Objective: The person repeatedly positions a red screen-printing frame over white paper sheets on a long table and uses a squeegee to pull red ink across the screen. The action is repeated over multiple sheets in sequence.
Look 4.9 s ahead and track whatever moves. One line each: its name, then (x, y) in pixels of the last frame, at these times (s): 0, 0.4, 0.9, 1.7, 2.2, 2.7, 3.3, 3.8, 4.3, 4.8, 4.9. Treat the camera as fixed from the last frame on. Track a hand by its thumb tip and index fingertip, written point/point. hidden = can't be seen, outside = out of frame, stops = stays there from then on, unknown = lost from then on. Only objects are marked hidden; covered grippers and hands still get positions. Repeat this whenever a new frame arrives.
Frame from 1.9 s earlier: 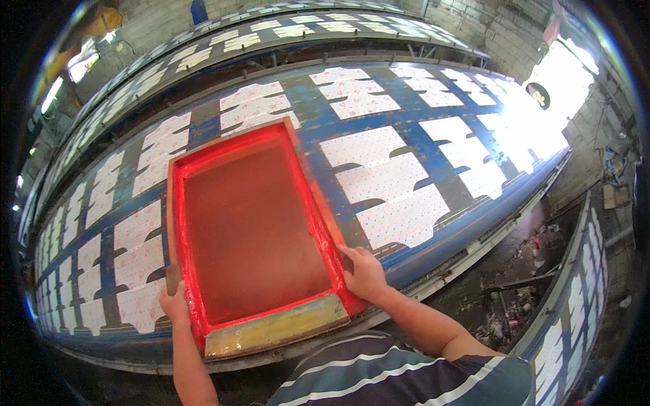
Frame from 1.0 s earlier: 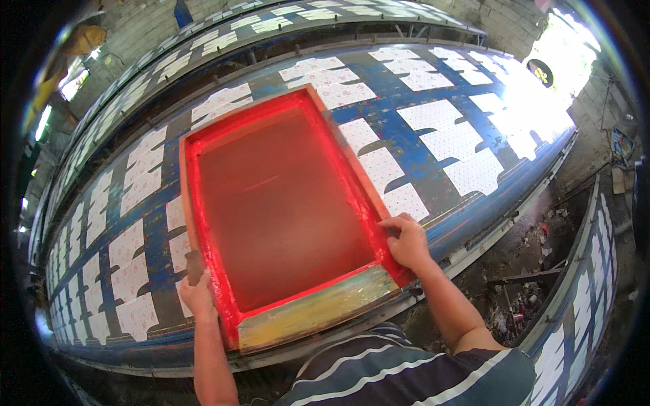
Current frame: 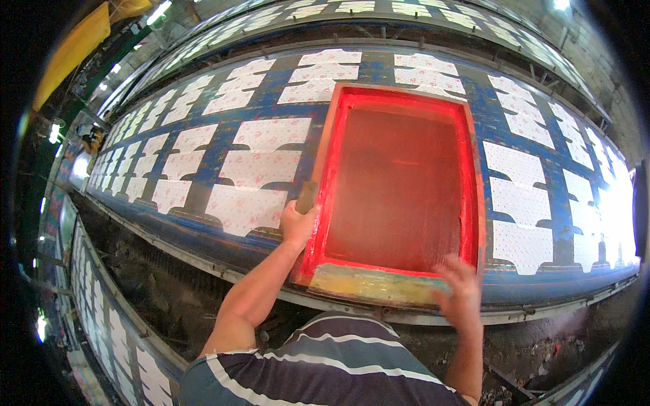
red screen-printing frame: (396, 189) (397, 192) (391, 195) (393, 191) (394, 185) (395, 193) (397, 198) (400, 191) (404, 194) (411, 190) (414, 188)
wooden squeegee: (378, 287) (391, 279) (389, 290) (402, 138) (404, 104) (402, 145) (399, 269) (389, 285) (379, 284) (384, 290) (385, 289)
left hand: (317, 207)/(307, 203) (321, 200)/(314, 199) (316, 196)/(308, 189) (303, 208)/(299, 201) (303, 211)/(298, 204) (303, 203)/(299, 199) (313, 195)/(302, 187) (311, 199)/(302, 197) (303, 202)/(298, 202) stops
right hand: (442, 288)/(440, 271) (398, 290)/(388, 272) (404, 298)/(390, 280) (409, 144)/(397, 134) (408, 106)/(399, 100) (410, 150)/(403, 146) (397, 279)/(394, 265) (379, 312)/(386, 291) (463, 269)/(476, 245) (477, 264)/(478, 242) (482, 262)/(481, 241)

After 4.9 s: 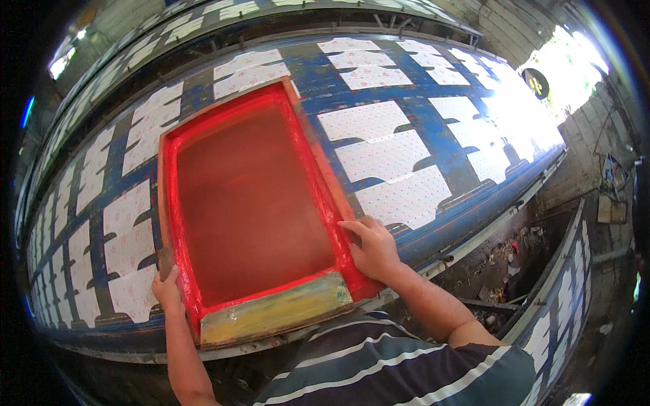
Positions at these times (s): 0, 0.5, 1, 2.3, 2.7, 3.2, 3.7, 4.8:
red screen-printing frame: (253, 205) (329, 175) (386, 161) (393, 166) (391, 163) (383, 163) stops
wooden squeegee: (277, 312) (362, 273) (419, 251) (434, 233) (418, 216) (366, 119) (344, 86) (367, 160)
left hand: (174, 266)/(172, 263) (234, 238)/(226, 235) (316, 220)/(302, 216) (331, 200)/(311, 199) (327, 205)/(309, 203) (321, 220)/(307, 217) (330, 222)/(310, 222) (321, 225)/(306, 222)
right hand: (358, 243)/(345, 224) (430, 206)/(420, 187) (463, 192)/(459, 176) (449, 236)/(433, 226) (430, 220)/(415, 210) (371, 121)/(360, 116) (353, 86)/(338, 81) (364, 152)/(363, 154)

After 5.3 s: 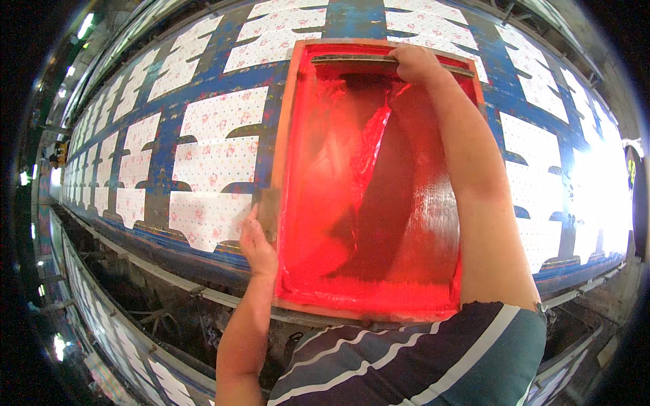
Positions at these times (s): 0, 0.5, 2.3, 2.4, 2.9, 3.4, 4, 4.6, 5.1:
red screen-printing frame: (378, 173) (379, 193) (395, 186) (399, 186) (480, 183) (534, 196) (532, 203) (538, 206) (539, 205)
wooden squeegee: (394, 63) (396, 188) (373, 302) (374, 303) (453, 300) (513, 295) (514, 289) (530, 295) (530, 271)
left hand: (253, 217)/(256, 204) (258, 202)/(271, 192) (274, 205)/(267, 200) (271, 203)/(266, 197) (345, 199)/(337, 190) (461, 223)/(450, 213) (474, 220)/(462, 214) (479, 216)/(459, 204) (476, 222)/(460, 207)
right hand: (401, 66)/(389, 60) (411, 199)/(397, 186) (473, 271)/(485, 245) (478, 272)/(490, 246) (532, 260)/(543, 237) (560, 259)/(568, 241) (561, 258)/(567, 242) (537, 303)/(535, 291) (531, 279)/(530, 265)

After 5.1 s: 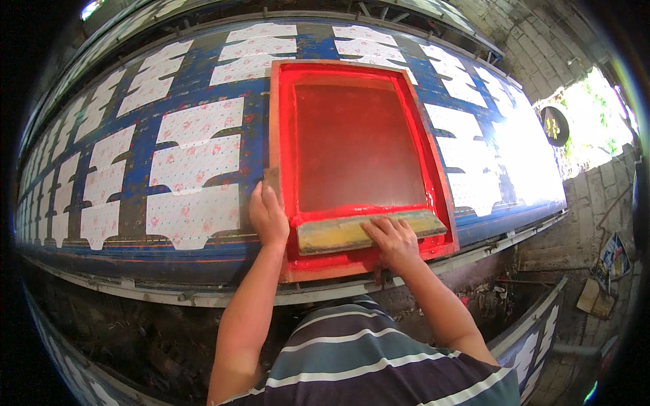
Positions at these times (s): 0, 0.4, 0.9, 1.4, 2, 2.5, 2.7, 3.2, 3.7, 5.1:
red screen-printing frame: (355, 158) (350, 158) (347, 158) (348, 156) (352, 167) (360, 168) (360, 164) (349, 162) (360, 164) (453, 155)
wooden squeegee: (372, 230) (356, 132) (350, 96) (347, 78) (357, 126) (376, 232) (378, 246) (389, 258) (361, 256) (458, 236)
left hand: (267, 188)/(261, 182) (261, 196)/(256, 189) (251, 207)/(252, 202) (253, 205)/(256, 203) (256, 192)/(253, 193) (265, 179)/(256, 176) (274, 178)/(254, 175) (264, 185)/(253, 181) (266, 189)/(254, 189) (383, 178)/(372, 172)
right hand: (379, 240)/(366, 223) (360, 135)/(350, 128) (352, 96)/(343, 90) (351, 78)/(341, 74) (363, 131)/(353, 126) (385, 236)/(374, 226) (374, 259)/(372, 241) (414, 274)/(415, 256) (433, 223)/(441, 200) (498, 203)/(498, 189)

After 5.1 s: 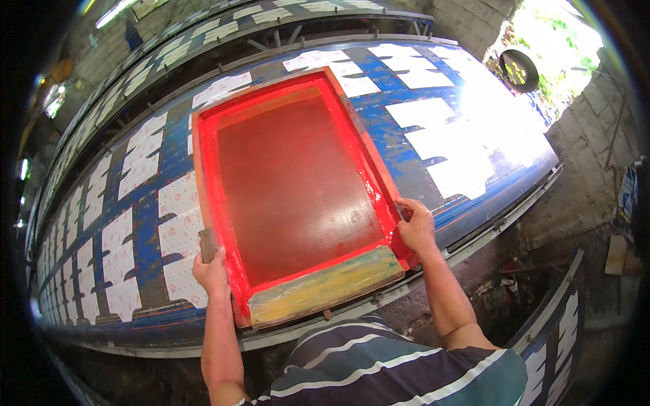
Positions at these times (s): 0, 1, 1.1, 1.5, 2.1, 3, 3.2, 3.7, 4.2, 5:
red screen-printing frame: (292, 193) (323, 190) (325, 188) (324, 191) (323, 198) (320, 189) (319, 187) (322, 190) (324, 192) (329, 189)
wooden squeegee: (327, 288) (360, 275) (360, 273) (360, 259) (364, 270) (302, 123) (294, 107) (300, 114) (341, 207) (370, 276)
left hand: (221, 247)/(213, 245) (260, 237)/(251, 241) (258, 235)/(252, 241) (248, 231)/(240, 229) (245, 235)/(242, 229) (244, 253)/(241, 246) (244, 254)/(240, 249) (241, 253)/(242, 247) (241, 237)/(240, 234) (256, 235)/(243, 236)
right hand: (403, 221)/(398, 201) (398, 282)/(382, 272) (396, 276)/(378, 266) (373, 266)/(355, 255) (379, 271)/(357, 263) (308, 123)/(293, 121) (301, 108)/(289, 107) (306, 116)/(301, 116) (353, 207)/(341, 202) (379, 311)/(370, 283)

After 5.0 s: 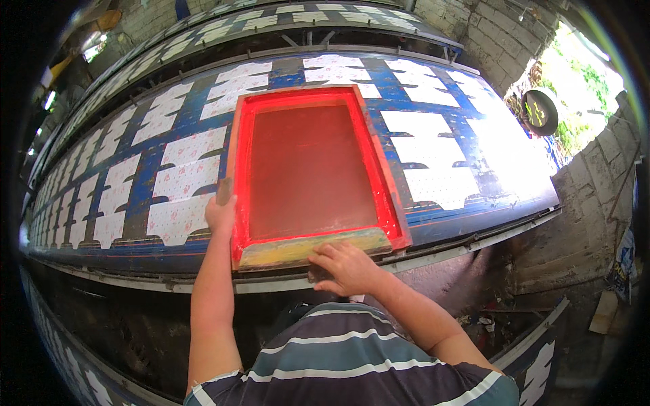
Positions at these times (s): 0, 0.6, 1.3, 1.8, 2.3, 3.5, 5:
red screen-printing frame: (310, 173) (307, 173) (309, 166) (372, 148) (432, 155) (435, 160) (423, 159)
wooden squeegee: (316, 249) (311, 255) (314, 255) (384, 236) (445, 233) (458, 213) (406, 93)
left hand: (235, 197)/(224, 196) (232, 200)/(225, 201) (230, 204)/(226, 202) (282, 183)/(274, 180) (361, 183)/(353, 180) (378, 169)/(362, 170) (371, 188)/(358, 184)
right hand: (317, 287)/(315, 257) (393, 221)/(398, 199) (402, 203)/(397, 184) (451, 190)/(448, 174) (487, 196)/(486, 182) (467, 218)/(456, 209) (412, 96)/(402, 93)

